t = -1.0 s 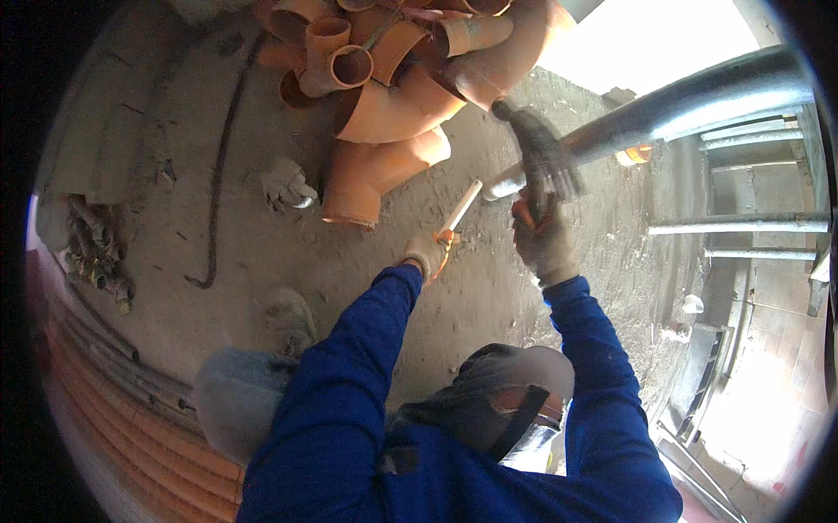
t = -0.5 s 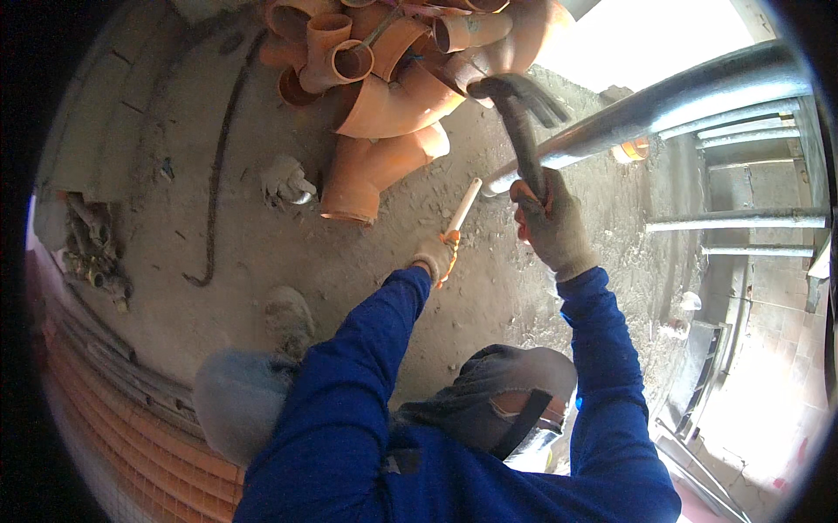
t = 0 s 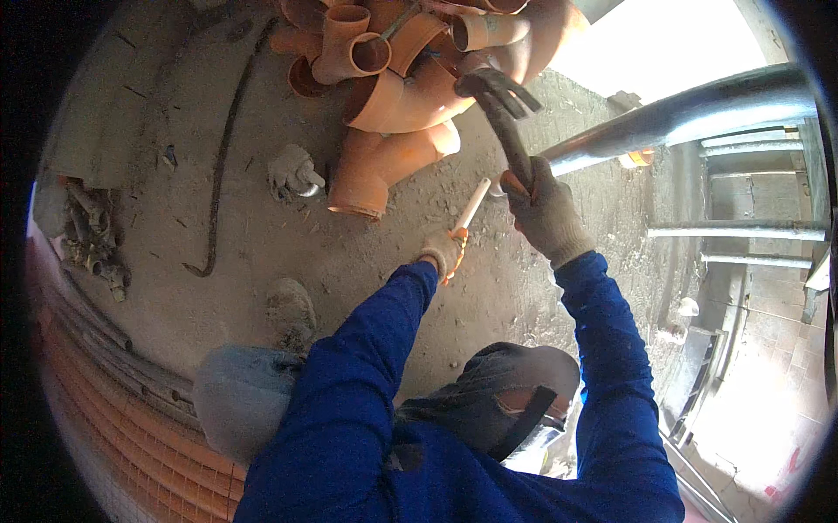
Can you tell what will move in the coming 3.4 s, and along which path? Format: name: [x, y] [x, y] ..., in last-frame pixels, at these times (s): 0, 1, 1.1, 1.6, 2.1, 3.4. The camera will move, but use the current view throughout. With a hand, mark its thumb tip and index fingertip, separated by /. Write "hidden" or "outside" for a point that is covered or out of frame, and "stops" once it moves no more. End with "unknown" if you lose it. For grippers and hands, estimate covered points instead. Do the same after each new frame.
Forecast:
claw hammer: [511, 137] [542, 282] [540, 276] [506, 176] [512, 173] [518, 291]
short white plastic pipe: [460, 229] [469, 252] [472, 252] [493, 257] [497, 257] [460, 221]
left hand: [467, 230]/[461, 253] [469, 249]/[471, 270] [472, 244]/[478, 268] [492, 247]/[500, 267] [496, 252]/[504, 271] [470, 231]/[460, 239]
right hand: [511, 185]/[521, 179] [534, 302]/[537, 308] [533, 299]/[538, 305] [511, 216]/[521, 191] [518, 210]/[523, 194] [526, 317]/[533, 307]

